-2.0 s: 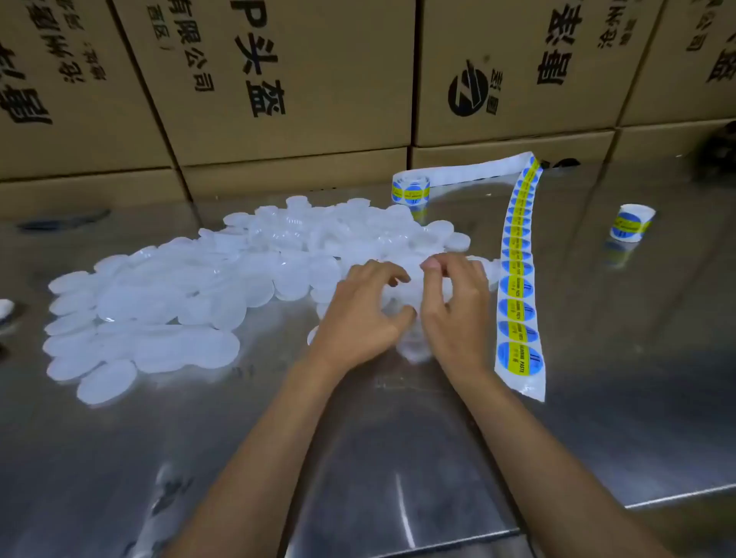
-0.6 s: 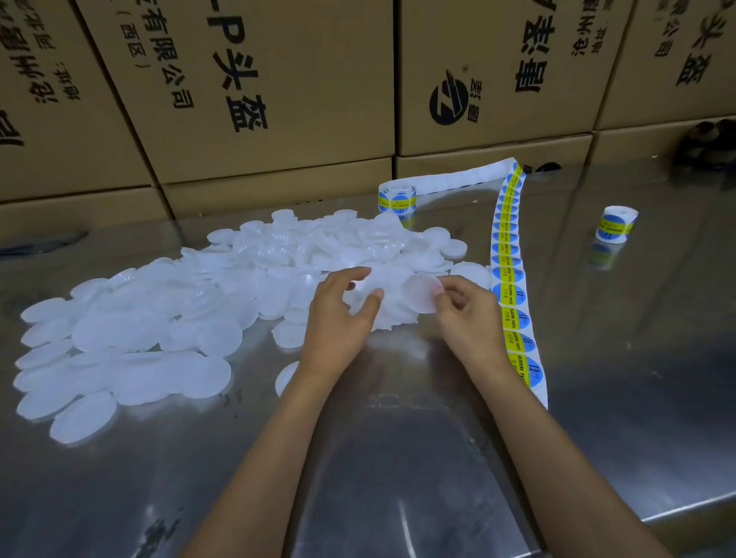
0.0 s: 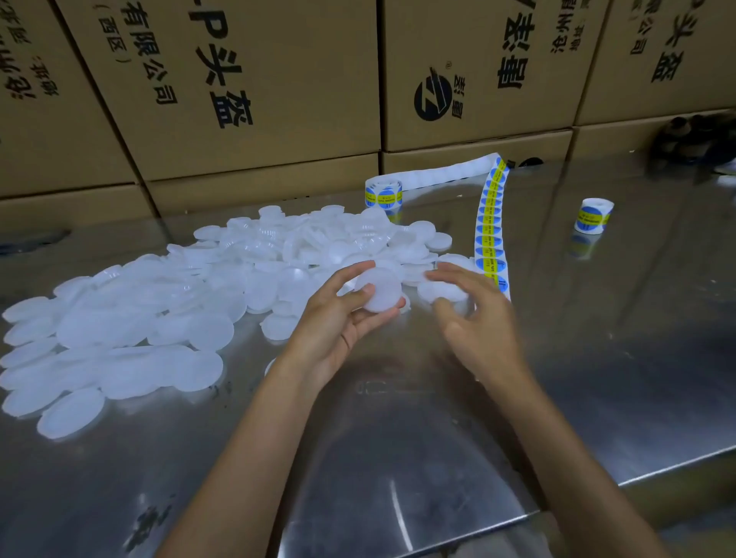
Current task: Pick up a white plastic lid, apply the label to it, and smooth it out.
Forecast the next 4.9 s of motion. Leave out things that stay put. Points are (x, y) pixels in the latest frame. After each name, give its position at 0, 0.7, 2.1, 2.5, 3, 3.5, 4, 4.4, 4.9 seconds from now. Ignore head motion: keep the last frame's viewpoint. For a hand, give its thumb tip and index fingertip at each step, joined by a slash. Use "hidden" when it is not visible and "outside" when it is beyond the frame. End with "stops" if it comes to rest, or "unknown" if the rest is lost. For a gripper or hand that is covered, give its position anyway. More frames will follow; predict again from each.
white plastic lid: (378, 289) (404, 303) (407, 316) (342, 295) (342, 286) (346, 287) (352, 285) (352, 291) (342, 287)
strip of blue and yellow labels: (490, 255) (463, 251) (457, 255) stops
round blue and yellow label: (469, 357) (418, 365) (445, 337) (349, 289) (342, 283) (345, 286) (350, 285) (351, 290) (340, 287)
left hand: (371, 290)/(375, 267) (397, 305)/(405, 277) (397, 313)/(414, 289) (326, 288)/(345, 270) (327, 284)/(343, 264) (333, 284)/(346, 261) (337, 290)/(355, 263) (341, 294)/(359, 264) (344, 283)/(349, 265)
right hand: (436, 301)/(426, 274) (411, 357)/(420, 332) (450, 334)/(455, 325) (348, 287)/(355, 276) (340, 287)/(352, 272) (342, 290)/(354, 274) (323, 291)/(346, 272) (343, 268)/(369, 305) (344, 275)/(361, 312)

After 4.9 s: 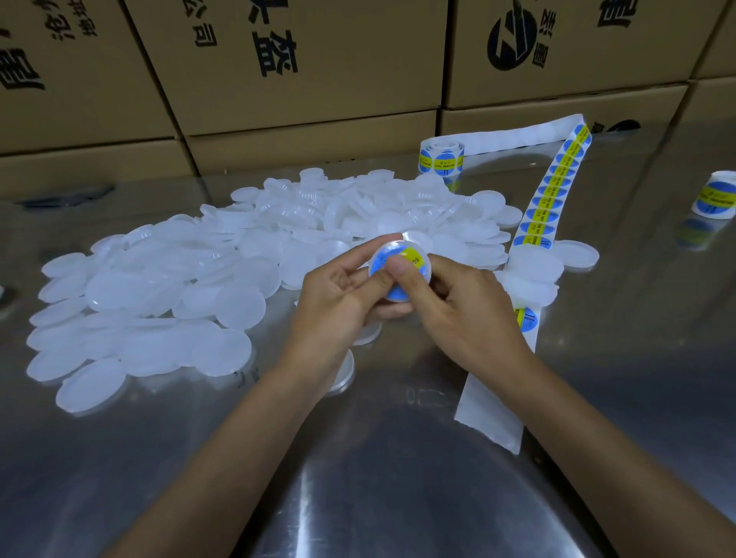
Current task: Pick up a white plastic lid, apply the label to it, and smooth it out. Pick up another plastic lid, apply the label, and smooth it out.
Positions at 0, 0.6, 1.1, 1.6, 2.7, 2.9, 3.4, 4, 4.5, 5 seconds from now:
white plastic lid: (399, 270) (405, 277) (390, 288) (403, 280) (635, 272) (648, 281) stops
white plastic lid: (574, 255) (574, 255) (574, 255) (574, 255) (574, 255) (574, 254) (581, 224) (547, 240) (463, 253) (428, 278)
round blue and yellow label: (399, 270) (405, 277) (390, 288) (404, 280) (633, 271) (637, 273) (647, 278) stops
left hand: (401, 264)/(407, 241) (414, 285)/(401, 255) (397, 258)/(392, 273) (389, 277)/(406, 253) (371, 300)/(394, 272) (385, 304)/(406, 280) (570, 293)/(572, 241) (449, 274)/(454, 259) (414, 245)/(414, 226) (404, 261)/(424, 266)
right hand: (402, 254)/(417, 301) (420, 240)/(434, 306) (397, 279)/(417, 317) (410, 269)/(441, 303) (642, 251)/(648, 259) (583, 269)/(573, 257) (602, 228)/(596, 226) (567, 228)/(561, 240) (490, 234)/(476, 243) (446, 254)/(443, 271)

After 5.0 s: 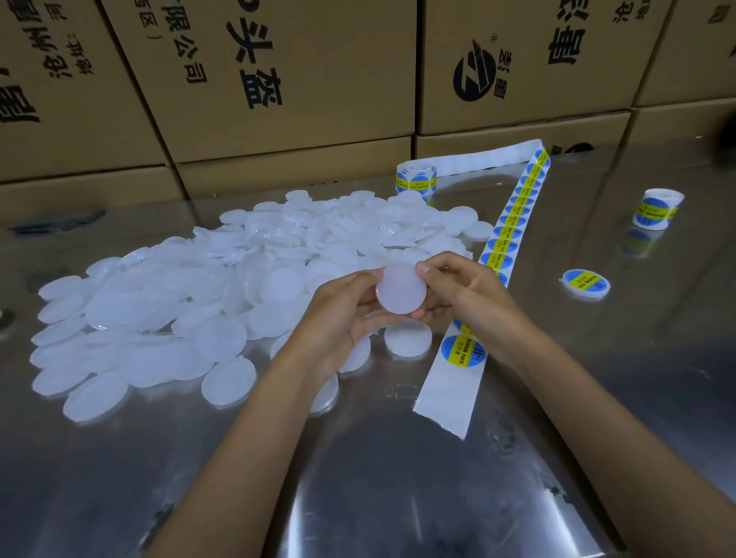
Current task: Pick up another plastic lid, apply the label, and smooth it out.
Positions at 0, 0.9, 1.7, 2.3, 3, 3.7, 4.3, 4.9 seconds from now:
white plastic lid: (401, 288) (410, 305) (424, 314) (418, 306) (394, 281) (395, 274) (392, 274) (407, 285)
strip of blue and yellow labels: (496, 262) (474, 283) (462, 294) (447, 292) (483, 287) stops
round blue and yellow label: (462, 351) (424, 389) (439, 389) (435, 385) (407, 261) (400, 273) (392, 273) (407, 285)
left hand: (380, 274)/(398, 278) (397, 297)/(400, 302) (407, 303)/(412, 306) (403, 295)/(405, 299) (379, 284)/(395, 270) (378, 279)/(395, 269) (376, 277)/(391, 268) (380, 281)/(405, 281)
right hand: (415, 266)/(414, 281) (421, 393)/(421, 356) (433, 395)/(437, 373) (432, 383)/(439, 377) (402, 262)/(413, 246) (391, 273)/(406, 257) (387, 264)/(410, 245) (386, 270)/(429, 296)

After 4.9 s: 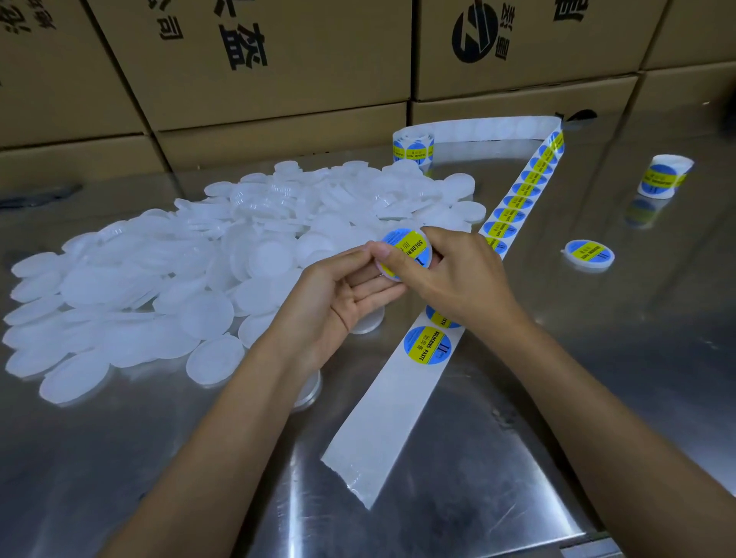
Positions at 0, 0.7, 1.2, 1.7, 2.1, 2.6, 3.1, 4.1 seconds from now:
white plastic lid: (404, 254) (383, 256) (392, 261) (384, 257) (383, 265) (385, 244) (393, 248) (599, 248)
white plastic lid: (368, 319) (368, 319) (368, 319) (368, 319) (368, 319) (368, 319) (368, 319) (385, 294)
round blue and yellow label: (404, 254) (383, 256) (392, 261) (384, 257) (383, 265) (385, 244) (393, 248) (599, 246)
left hand: (374, 252)/(401, 251) (365, 230)/(384, 252) (412, 265)/(391, 264) (361, 234)/(382, 258) (375, 241)/(386, 265) (368, 252)/(387, 243) (362, 245)/(384, 251) (383, 295)/(387, 261)
right hand: (380, 240)/(426, 267) (368, 247)/(397, 283) (411, 218)/(421, 282) (374, 253)/(415, 282) (391, 244)/(413, 279) (384, 246)/(395, 269) (405, 238)/(413, 279) (565, 241)/(539, 225)

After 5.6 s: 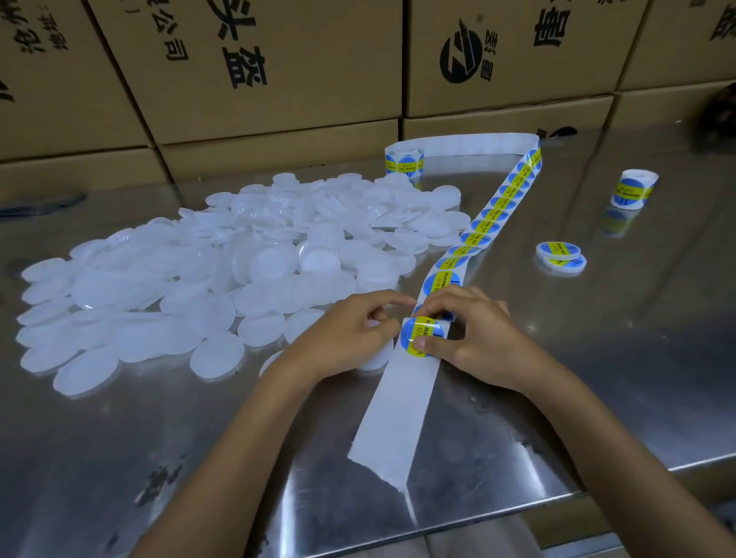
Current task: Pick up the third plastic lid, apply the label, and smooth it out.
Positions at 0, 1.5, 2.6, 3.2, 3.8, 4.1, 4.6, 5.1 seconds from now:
white plastic lid: (374, 349) (369, 269) (379, 262) (377, 261) (390, 255) (393, 257) (384, 273) (365, 270)
strip of blue and yellow labels: (444, 278) (455, 259) stops
round blue and yellow label: (422, 336) (400, 250) (383, 260) (377, 260) (390, 255) (393, 258) (385, 273) (365, 270)
left hand: (391, 318)/(418, 306) (349, 268)/(358, 246) (362, 268)/(368, 260) (358, 268)/(369, 260) (369, 263)/(392, 258) (367, 258)/(388, 253) (386, 255)/(391, 287) (340, 234)/(376, 273)
right hand: (414, 338)/(416, 321) (391, 253)/(407, 237) (372, 262)/(390, 247) (368, 259)/(396, 246) (359, 248)/(383, 258) (371, 242)/(400, 279) (401, 233)/(412, 295) (366, 248)/(392, 301)

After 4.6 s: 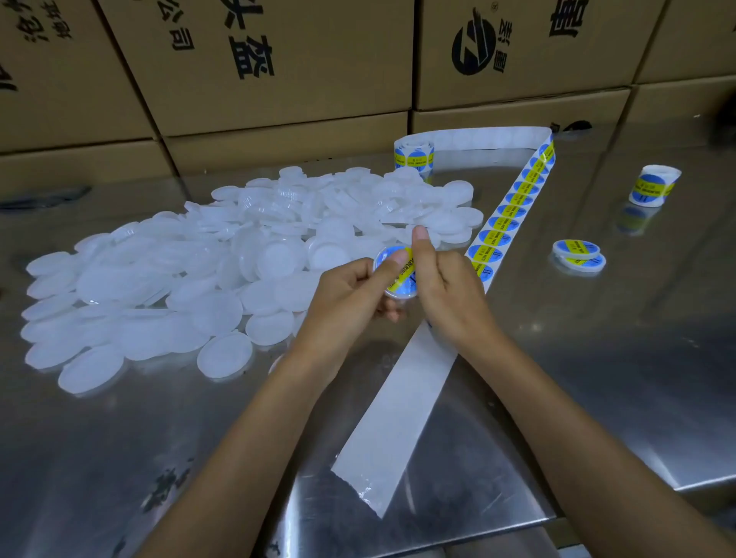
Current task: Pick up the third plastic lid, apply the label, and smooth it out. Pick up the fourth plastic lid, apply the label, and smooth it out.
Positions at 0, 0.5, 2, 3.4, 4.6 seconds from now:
white plastic lid: (399, 272) (379, 268) (385, 278) (569, 238) (534, 237)
round blue and yellow label: (399, 272) (379, 268) (385, 278) (569, 235) (534, 234)
left hand: (401, 253)/(405, 286) (352, 230)/(389, 271) (352, 232)/(390, 285) (397, 287)/(400, 268) (392, 285)/(387, 268)
right hand: (416, 230)/(427, 294) (380, 245)/(406, 300) (368, 264)/(396, 302) (553, 241)/(533, 234) (400, 274)/(399, 252)

